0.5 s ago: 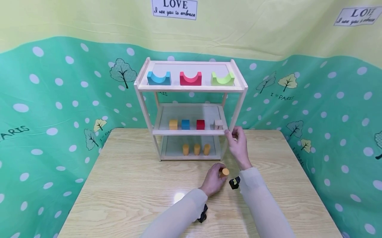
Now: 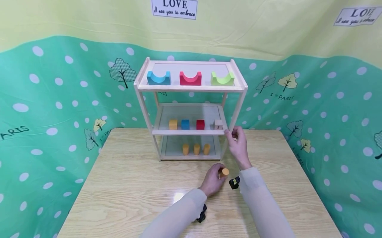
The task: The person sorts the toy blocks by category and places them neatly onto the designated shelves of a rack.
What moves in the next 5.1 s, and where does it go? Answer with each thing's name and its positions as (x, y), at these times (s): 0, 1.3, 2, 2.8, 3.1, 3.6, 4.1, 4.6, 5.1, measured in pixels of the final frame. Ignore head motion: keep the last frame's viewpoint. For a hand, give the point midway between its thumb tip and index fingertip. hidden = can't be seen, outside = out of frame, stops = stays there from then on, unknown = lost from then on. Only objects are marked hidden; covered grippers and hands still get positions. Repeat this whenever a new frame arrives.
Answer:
orange cylinder block: (224, 173) (211, 169) (197, 166) (183, 159) (180, 156) (175, 152) stops
left hand: (224, 174) (210, 170) (196, 166) (182, 161) (179, 157) (174, 153) (172, 151) (172, 149) (171, 148)

